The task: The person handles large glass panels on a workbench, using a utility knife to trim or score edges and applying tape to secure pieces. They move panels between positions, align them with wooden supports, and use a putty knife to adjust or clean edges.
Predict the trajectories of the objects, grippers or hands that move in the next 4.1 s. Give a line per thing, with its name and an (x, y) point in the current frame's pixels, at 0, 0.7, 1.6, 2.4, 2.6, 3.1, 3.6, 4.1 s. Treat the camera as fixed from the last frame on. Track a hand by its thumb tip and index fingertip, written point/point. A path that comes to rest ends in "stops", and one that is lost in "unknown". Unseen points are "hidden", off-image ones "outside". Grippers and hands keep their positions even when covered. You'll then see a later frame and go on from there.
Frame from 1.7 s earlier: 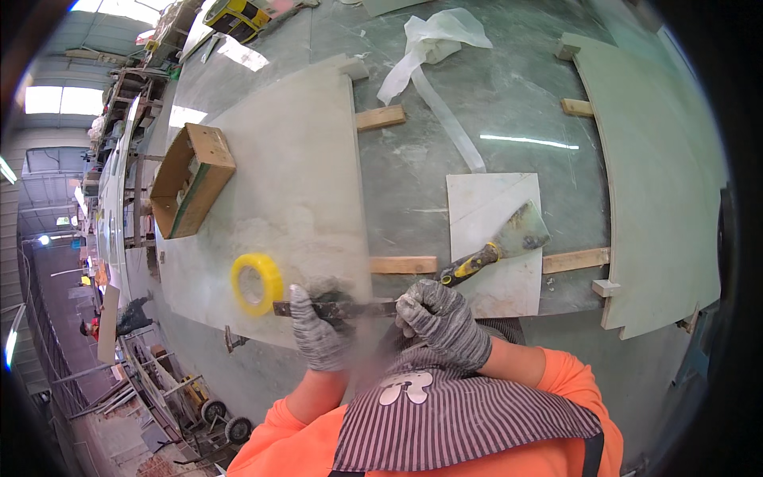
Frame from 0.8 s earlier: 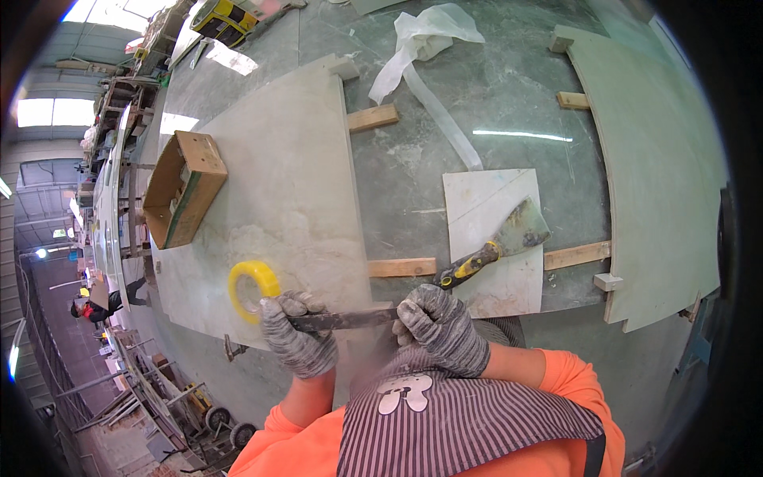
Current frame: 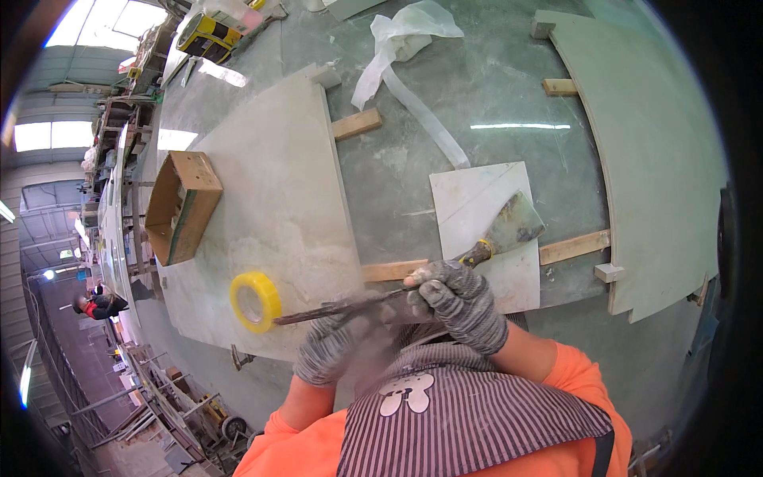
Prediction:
black utility knife: (341, 308) (377, 278) (329, 328) (319, 249) (319, 254) (327, 298) (324, 313) (317, 321)
left hand: (352, 315)/(374, 294) (375, 304)/(390, 315) (342, 321)/(366, 293) (336, 231)/(341, 221) (336, 235)/(342, 227) (340, 281)/(347, 268) (338, 297)/(344, 285) (333, 298)/(341, 289)
right hand: (422, 293)/(414, 291) (450, 284)/(437, 261) (401, 328)/(392, 312) (459, 315)/(457, 304) (456, 320)/(454, 305) (455, 326)/(451, 308) stops

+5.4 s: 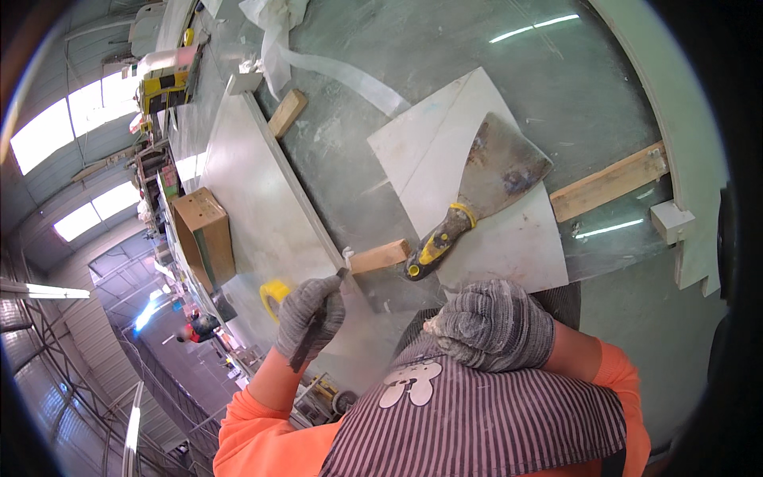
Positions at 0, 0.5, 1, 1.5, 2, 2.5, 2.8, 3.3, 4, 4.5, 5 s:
black utility knife: (317, 320) (290, 272) (282, 239) (257, 193) (262, 212) (249, 168) (269, 200) (245, 183) (258, 266) (257, 216) hidden
left hand: (331, 294)/(334, 286) (308, 243)/(306, 233) (298, 212)/(302, 202) (274, 170)/(278, 163) (282, 186)/(286, 184) (252, 131)/(253, 132) (273, 162)/(278, 163) (269, 167)/(274, 158) (287, 233)/(287, 220) (267, 194)/(262, 183) (256, 187)/(253, 183)
right hand: (448, 344)/(437, 324) (465, 329)/(454, 310) (465, 319)/(456, 303) (466, 320)/(455, 301) (459, 330)/(450, 303) (454, 332)/(449, 305) (458, 329)/(446, 305) (455, 338)/(447, 308) (459, 320)/(449, 306) (497, 299)/(499, 298) (496, 280)/(499, 269)

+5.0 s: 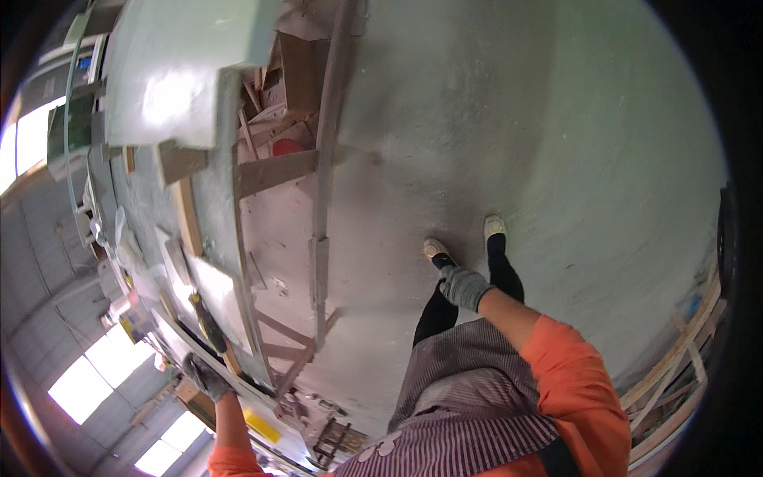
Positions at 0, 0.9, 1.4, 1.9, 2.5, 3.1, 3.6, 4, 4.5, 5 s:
black utility knife: hidden hidden hidden hidden (231, 340) (206, 327) (186, 319) (186, 317) (187, 316) (175, 296)
small white stone corner block: (152, 298) (152, 298) (152, 298) (152, 298) (152, 298) (167, 275) (135, 317) (197, 410) stops
small white stone corner block: (373, 157) (368, 156) (380, 274) (388, 300) (196, 324) (153, 312) (132, 305) (200, 397) (211, 410) (211, 410)
left hand: (194, 354)/(194, 354) (179, 349)/(176, 349) (179, 366)/(176, 362) (218, 344)/(207, 336) (222, 340)/(208, 334) (198, 326)/(193, 325) (181, 323)/(182, 321) (182, 312)/(188, 309) (181, 316)/(181, 315) (174, 370)/(170, 369)
right hand: (442, 289)/(440, 277) (367, 172)/(365, 160) (381, 283)/(374, 273) (387, 307)/(377, 300) (191, 330)/(199, 324) (171, 273)/(170, 263) (134, 314)/(137, 309) (193, 411)/(197, 407) (166, 337)/(165, 331) (173, 302)/(174, 292)

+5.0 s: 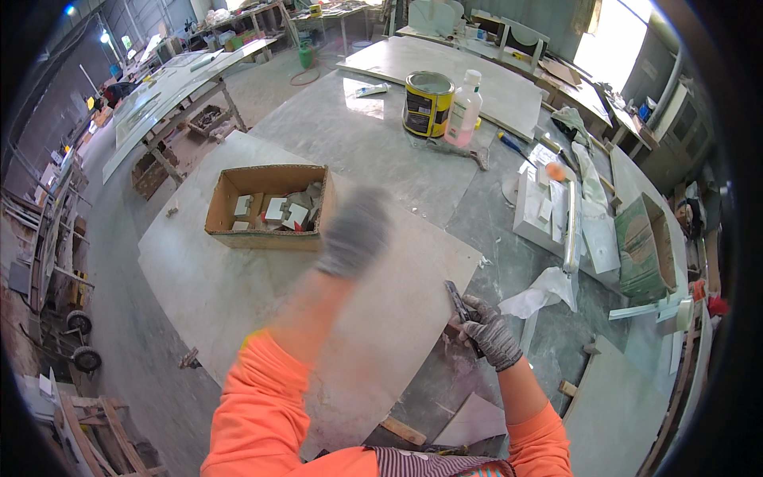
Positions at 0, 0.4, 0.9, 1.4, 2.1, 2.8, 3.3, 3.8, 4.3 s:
black utility knife: (463, 317) (474, 319) (477, 323) (473, 324) (474, 336) (447, 260) (444, 271) (444, 273) (465, 266)
gray folded rag: (306, 199) (306, 199) (303, 192) (305, 285) (360, 323) stops
left hand: (373, 217)/(376, 203) (299, 177)/(292, 176) (296, 176)/(292, 177) (294, 250)/(297, 238) (458, 347)/(472, 322) (468, 266)/(463, 268) (469, 276)/(451, 281) (472, 274)/(448, 278) (489, 271)/(465, 271)
right hand: (461, 324)/(463, 298) (468, 330)/(468, 310) (474, 322)/(474, 311) (473, 317)/(472, 306) (484, 348)/(471, 327) (511, 416)/(516, 404) (510, 423)/(513, 415) stops

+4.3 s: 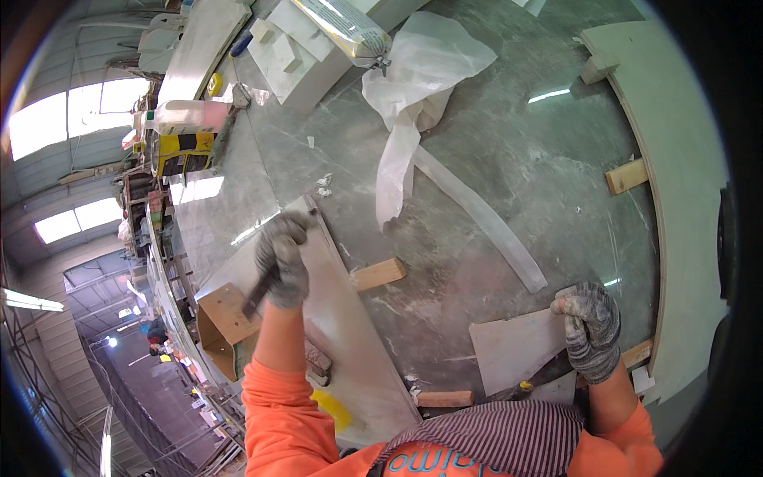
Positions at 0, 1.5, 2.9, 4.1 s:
black utility knife: (267, 280) (282, 289) (474, 312) (282, 171)
left hand: (287, 248)/(304, 244) (297, 249)/(312, 262) (411, 296)/(399, 253) (286, 209)/(278, 207)
right hand: (570, 315)/(561, 307) (574, 312)/(565, 307) (517, 329)/(523, 311) (268, 176)/(279, 168)

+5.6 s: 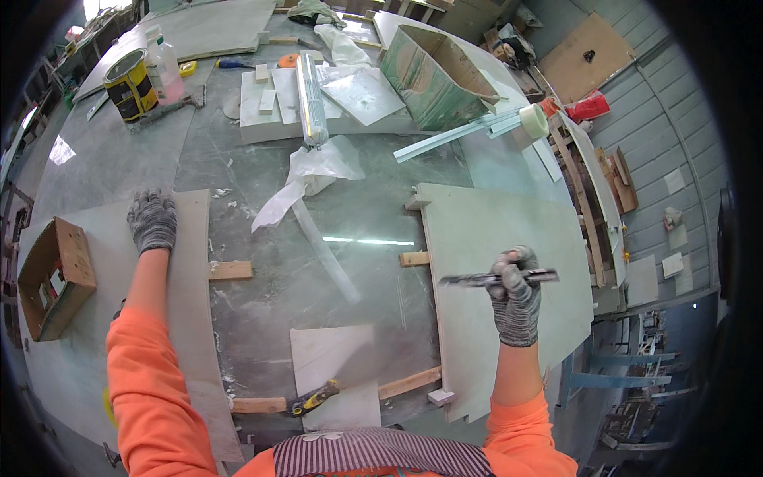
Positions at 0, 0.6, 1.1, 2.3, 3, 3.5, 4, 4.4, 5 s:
black utility knife: (498, 278) (477, 240) (457, 187) (457, 176) (443, 172) (457, 186) (465, 222) (468, 249) (466, 373)
small white stone corner block: (416, 202) (418, 205) (376, 191) hidden hidden hidden hidden hidden hidden
left hand: (165, 195)/(153, 189) (414, 212)/(410, 205) (376, 205)/(366, 179) (378, 201)/(372, 183) (376, 197)/(371, 184) (377, 199)/(372, 183) (374, 196)/(370, 183) (380, 198)/(370, 182) (376, 192)/(368, 173)
right hand: (520, 264)/(510, 258) (478, 226)/(468, 226) (432, 190)/(430, 185) (430, 188)/(440, 193) (416, 177)/(427, 178) (427, 193)/(427, 190) (439, 223)/(439, 218) (443, 246)/(442, 243) (450, 370)/(447, 360)

